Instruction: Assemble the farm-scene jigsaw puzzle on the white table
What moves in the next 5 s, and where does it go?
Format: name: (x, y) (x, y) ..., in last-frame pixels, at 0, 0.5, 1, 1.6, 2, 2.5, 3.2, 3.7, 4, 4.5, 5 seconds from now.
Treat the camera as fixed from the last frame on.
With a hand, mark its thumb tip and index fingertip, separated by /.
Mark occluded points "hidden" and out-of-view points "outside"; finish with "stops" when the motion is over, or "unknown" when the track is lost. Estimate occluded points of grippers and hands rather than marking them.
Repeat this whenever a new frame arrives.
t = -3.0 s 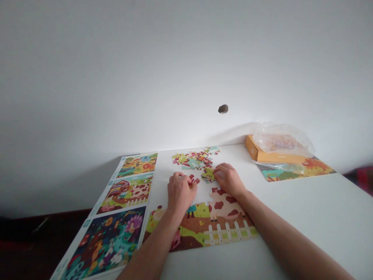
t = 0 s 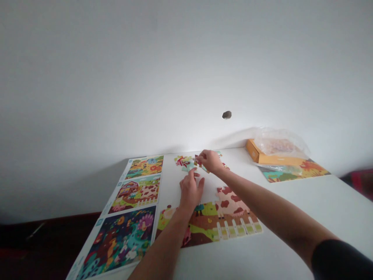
pink and yellow puzzle piece: (198, 161) (208, 181) (206, 183) (207, 184) (208, 184) (208, 183) (208, 185) (207, 185) (209, 190) (213, 196) (213, 197)
left hand: (202, 179)/(199, 169) (202, 180)/(205, 175) (200, 181)/(205, 175) (203, 181)/(207, 176) (204, 182)/(207, 176) (203, 181)/(207, 177) (202, 181)/(206, 177) (201, 180)/(206, 176) (203, 180)/(207, 183) (210, 187)/(211, 191) (209, 189)/(212, 185)
right hand: (200, 159)/(201, 161) (214, 177)/(215, 180) (217, 175)/(214, 174) (212, 180)/(214, 181) (214, 180)/(215, 180) (214, 180)/(213, 178) (214, 181)/(213, 179) (213, 181)/(213, 179) (215, 186)/(215, 185) (214, 188)/(218, 189) (213, 194)/(219, 190)

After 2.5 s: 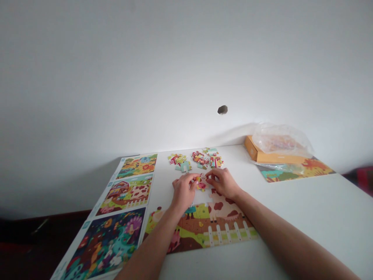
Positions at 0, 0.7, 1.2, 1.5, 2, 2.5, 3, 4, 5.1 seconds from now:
pink and yellow puzzle piece: (201, 184) (201, 185) (201, 185) (202, 190) (205, 197) (206, 198) (206, 197) (206, 198) hidden
left hand: (196, 182)/(201, 177) (195, 181)/(199, 176) (194, 180)/(199, 176) (196, 180)/(200, 183) (203, 188)/(204, 192) (202, 190)/(205, 186) (200, 192)/(204, 188) (202, 189)/(204, 188) (195, 185)/(202, 186)
right hand: (208, 180)/(207, 178) (208, 181)/(207, 179) (207, 181)/(207, 179) (209, 187)/(208, 185) (207, 189)/(212, 189) (206, 195)/(212, 190) (207, 203)/(206, 184) (206, 192)/(209, 178) (201, 218)/(203, 202)

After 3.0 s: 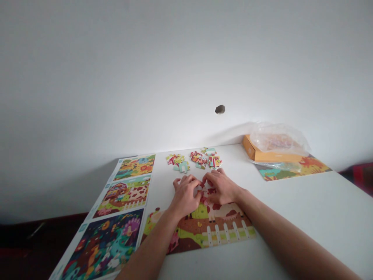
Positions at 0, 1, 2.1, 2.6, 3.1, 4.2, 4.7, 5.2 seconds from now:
partly assembled farm puzzle: (199, 222) (199, 222) (199, 222) (201, 222) (204, 213) (209, 216) stops
pink and yellow puzzle piece: (205, 197) (204, 198) hidden hidden hidden (213, 192) stops
left hand: (199, 192)/(202, 188) (201, 189)/(203, 188) (194, 185)/(200, 186) (190, 187)/(197, 188) (191, 191)/(195, 198) (197, 194)/(204, 199) (197, 194)/(203, 199) (195, 193)/(203, 195)
right hand: (206, 203)/(205, 184) (205, 192)/(207, 177) (200, 218)/(202, 202) (203, 217)/(201, 202) (210, 202)/(211, 194) (215, 171)/(214, 163) (216, 170)/(215, 162) (218, 168)/(216, 159)

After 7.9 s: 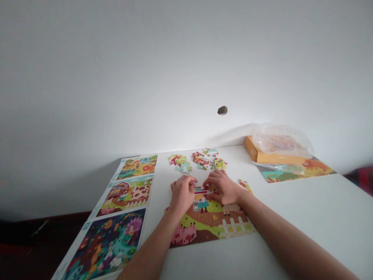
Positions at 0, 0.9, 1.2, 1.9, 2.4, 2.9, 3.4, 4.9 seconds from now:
red-striped puzzle piece: (201, 192) (201, 193) (201, 192) (201, 191) (216, 166) (217, 159) stops
pale teal puzzle piece: (185, 167) (185, 167) (185, 167) (185, 167) (186, 167) (190, 172) (198, 182) (201, 191)
left hand: (192, 186)/(196, 183) (187, 184)/(193, 180) (186, 187)/(194, 183) (182, 184)/(188, 174) (189, 182)/(188, 171) (190, 181)/(189, 181) (191, 189)/(198, 175) (205, 194)/(206, 188)
right hand: (208, 199)/(205, 188) (212, 178)/(210, 179) (205, 202)/(204, 190) (205, 200)/(205, 189) (218, 169)/(219, 166) (220, 173)/(215, 170) (216, 178)/(209, 174) (215, 182)/(209, 179)

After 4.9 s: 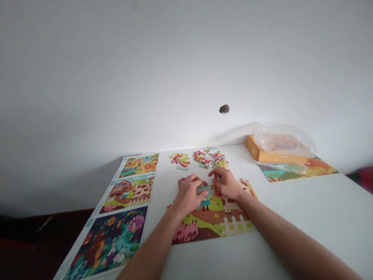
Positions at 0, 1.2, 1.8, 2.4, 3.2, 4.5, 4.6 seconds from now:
pale teal puzzle piece: (203, 190) (205, 189) (204, 190) (209, 173) (214, 155) stops
left hand: (206, 192)/(207, 187) (200, 188)/(203, 184) (193, 179)/(199, 177) (211, 196)/(214, 189) (214, 203)/(210, 200) (199, 182)/(200, 183) (197, 181)/(199, 176)
right hand: (217, 181)/(210, 177) (208, 198)/(209, 184) (205, 195)/(204, 188) unknown

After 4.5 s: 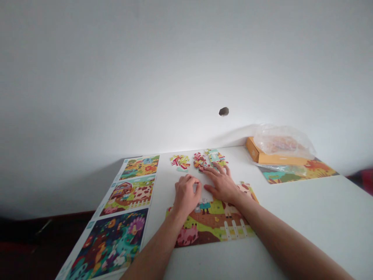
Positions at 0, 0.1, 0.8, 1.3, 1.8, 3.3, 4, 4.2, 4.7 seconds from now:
red and white barn puzzle piece: (199, 166) (198, 170) (196, 180) (193, 176) (201, 174) (202, 174) (204, 182) (203, 193) (203, 193)
teal and red puzzle piece: hidden (202, 164) (200, 167) (204, 167) (210, 170) (210, 168) (205, 168) stops
left hand: (199, 184)/(201, 185) (197, 183)/(199, 178) (198, 184)/(197, 176) (192, 179)/(195, 177) (198, 181)/(200, 169) (199, 180)/(198, 171) (198, 181)/(200, 176) (197, 180)/(201, 178) (198, 183)/(203, 186)
right hand: (207, 186)/(202, 172) (208, 187)/(201, 176) (210, 191)/(199, 178) (207, 185)/(206, 169) (211, 176)/(210, 165) (218, 168)/(213, 166) (208, 180)/(207, 177) (205, 190)/(204, 187) (206, 192)/(205, 189)

